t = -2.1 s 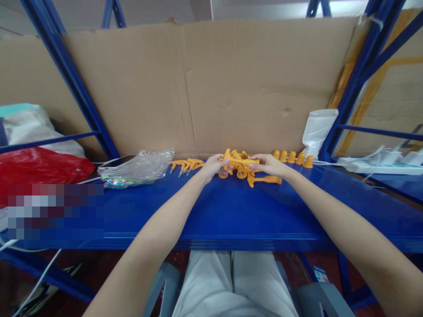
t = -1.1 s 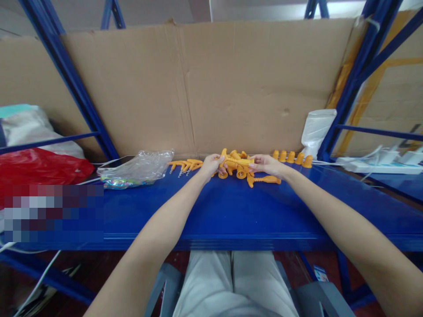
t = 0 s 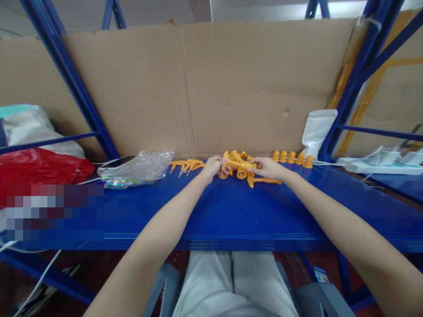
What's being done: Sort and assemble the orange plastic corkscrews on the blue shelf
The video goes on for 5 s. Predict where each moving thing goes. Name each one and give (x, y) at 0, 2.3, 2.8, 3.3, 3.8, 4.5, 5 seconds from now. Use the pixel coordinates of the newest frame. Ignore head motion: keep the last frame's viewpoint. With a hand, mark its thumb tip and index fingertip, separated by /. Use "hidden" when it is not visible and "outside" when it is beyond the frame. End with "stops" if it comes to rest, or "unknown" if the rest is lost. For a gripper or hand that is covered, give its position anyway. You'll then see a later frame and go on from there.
orange T-handle with metal screw: (225, 158) (215, 154) (196, 157) (200, 160) (204, 163) (200, 164) (200, 164)
orange corkscrew sheath: (247, 166) (295, 160) stops
orange corkscrew sheath: hidden (214, 171) (214, 171) (214, 171) (214, 171) (217, 171) (233, 162)
left hand: (226, 159)/(226, 161) (214, 152)/(217, 153) (194, 155)/(197, 154) unknown
right hand: (247, 169)/(247, 166) (293, 164)/(294, 167) (290, 165)/(292, 168) (290, 166)/(291, 168) (289, 166)/(290, 169) (289, 165)/(288, 168) (282, 160)/(280, 165)

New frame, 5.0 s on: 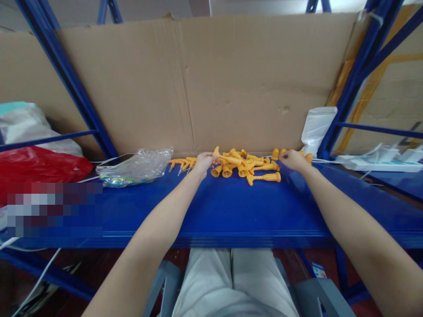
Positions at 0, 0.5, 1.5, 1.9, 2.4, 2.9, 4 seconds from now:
orange T-handle with metal screw: (216, 154) (229, 151) (223, 156) (220, 156) (220, 156) (220, 156) (222, 162)
orange corkscrew sheath: (233, 160) (246, 161) (243, 158) (241, 159) (242, 160) (242, 159) (248, 160)
left hand: (217, 156)/(219, 155) (229, 157)/(229, 154) (226, 154)/(226, 157) (223, 156)/(224, 158) (223, 155)/(224, 157) (222, 154)/(223, 157) (224, 158)/(229, 159)
right hand: (281, 158)/(280, 163) (246, 164)/(248, 165) (248, 155)/(249, 159) (246, 161)/(248, 158) (247, 165)/(247, 159) (247, 163)/(248, 157) (248, 163)/(244, 158)

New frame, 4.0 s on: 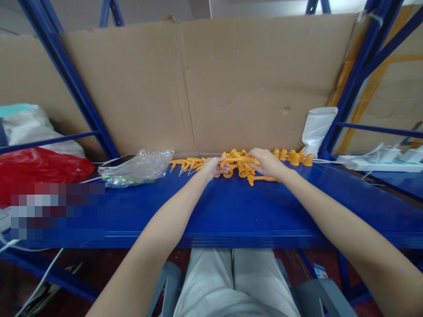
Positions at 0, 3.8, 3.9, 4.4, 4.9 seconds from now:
orange T-handle with metal screw: (223, 162) (193, 161) stops
orange corkscrew sheath: (249, 160) (301, 155) (301, 156) (302, 161) (302, 161)
orange corkscrew sheath: (270, 179) (270, 179) (270, 179) (270, 177) (264, 165)
left hand: (224, 158)/(229, 159) (190, 166)/(193, 163) (192, 165)/(194, 163) (197, 166)/(197, 161) (213, 154)/(216, 153)
right hand: (249, 163)/(245, 159) (281, 164)/(288, 168) (270, 168)/(278, 171) (258, 183)/(262, 179) (258, 172)/(258, 171)

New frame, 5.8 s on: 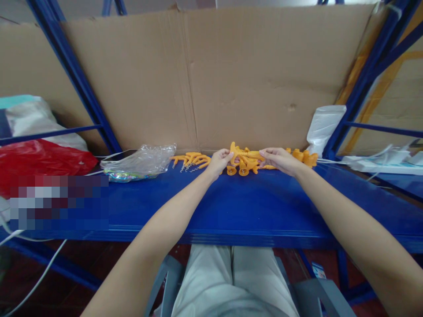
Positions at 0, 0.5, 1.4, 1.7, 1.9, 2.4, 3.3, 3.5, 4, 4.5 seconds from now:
right hand: (255, 152)/(257, 157) (252, 155)/(254, 156) (250, 157)/(253, 154) (252, 163)/(256, 167) (253, 162)/(258, 167) (250, 161)/(256, 164) (255, 150)/(254, 162) (254, 149)/(252, 162) (252, 153)/(251, 159) (249, 153)/(255, 160)

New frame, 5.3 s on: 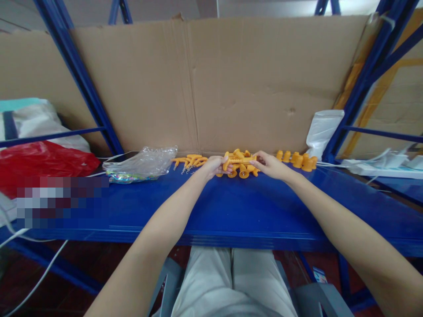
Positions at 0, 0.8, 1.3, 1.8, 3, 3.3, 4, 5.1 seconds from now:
orange T-handle with metal screw: (227, 163) (232, 153) (232, 154) (230, 161) (226, 158) (225, 158) (223, 157) (223, 154)
orange corkscrew sheath: (248, 161) (251, 164) (251, 163) (252, 165) (248, 163) (250, 162) (274, 157) (298, 160)
left hand: (228, 158)/(231, 160) (236, 154)/(234, 154) (235, 154)/(233, 156) (231, 156)/(232, 157) stops
right hand: (248, 162)/(253, 162) (250, 164)/(250, 167) (248, 167)/(252, 168) (247, 170)/(249, 172) (250, 165)/(253, 165) (251, 169)/(252, 163) (274, 161)/(274, 158) (294, 167)/(302, 161)

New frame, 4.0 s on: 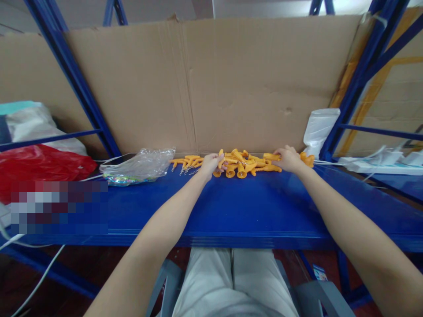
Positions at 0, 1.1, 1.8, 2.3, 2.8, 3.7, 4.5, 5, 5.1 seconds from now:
orange T-handle with metal screw: (221, 158) (221, 154) (197, 155) (198, 156) (203, 161) hidden (205, 162) stops
orange corkscrew sheath: (272, 157) (296, 159) (295, 158) (295, 158) (294, 158) hidden (295, 162) stops
orange corkscrew with sheath: hidden hidden (221, 168) (221, 168) (221, 168) (222, 157) (238, 149) (248, 155) (250, 157)
left hand: (225, 155)/(224, 158) (226, 156)/(224, 156) (198, 152)/(200, 152) (207, 159)/(204, 157) (204, 163)/(202, 158) (222, 155)/(220, 156) (234, 155)/(234, 151) (251, 174)/(255, 163) (247, 170)/(251, 160)
right hand: (272, 161)/(272, 157) (292, 166)/(300, 160) unknown

